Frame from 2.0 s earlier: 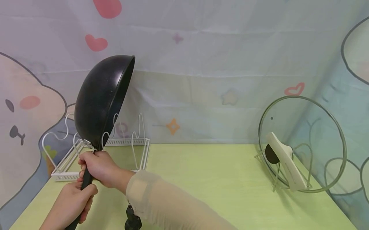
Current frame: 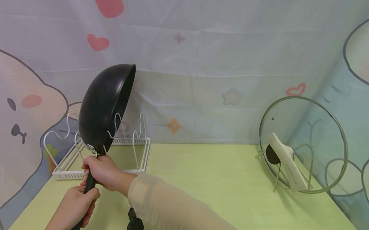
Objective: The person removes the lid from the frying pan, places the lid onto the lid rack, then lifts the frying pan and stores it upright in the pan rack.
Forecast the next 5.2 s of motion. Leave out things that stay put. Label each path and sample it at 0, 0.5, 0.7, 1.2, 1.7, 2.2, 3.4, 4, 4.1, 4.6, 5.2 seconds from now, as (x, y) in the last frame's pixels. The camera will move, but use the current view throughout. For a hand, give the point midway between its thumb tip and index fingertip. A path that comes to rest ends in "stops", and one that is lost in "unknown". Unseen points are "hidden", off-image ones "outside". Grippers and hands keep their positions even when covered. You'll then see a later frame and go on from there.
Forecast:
black frying pan: (105, 112) (106, 115) (105, 116) (106, 118) (106, 121) (106, 122) (107, 126) (108, 127) (108, 127) stops
left hand: (102, 194) (102, 197) (102, 197) (102, 198) (103, 199) (103, 200) (105, 203) stops
right hand: (88, 162) (90, 164) (90, 164) (90, 166) (91, 168) (91, 170) (93, 173) (94, 174) (94, 174) (94, 175) (94, 177)

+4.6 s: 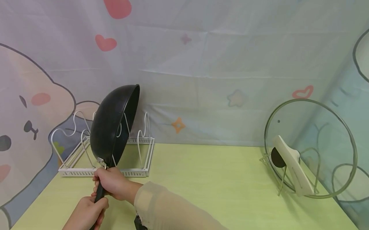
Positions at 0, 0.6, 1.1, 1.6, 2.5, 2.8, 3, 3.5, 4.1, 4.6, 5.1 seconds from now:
black frying pan: (113, 128) (113, 129) (113, 129) (111, 129) (105, 129) stops
left hand: (110, 203) (110, 204) (112, 202) (114, 196) (106, 196) (106, 193) (104, 189) (102, 182) (108, 176) (118, 171) (128, 167)
right hand: (99, 173) (99, 175) (98, 176) (99, 177) (97, 178) (98, 177) (99, 176) (105, 174) (117, 171) (126, 166) (137, 161)

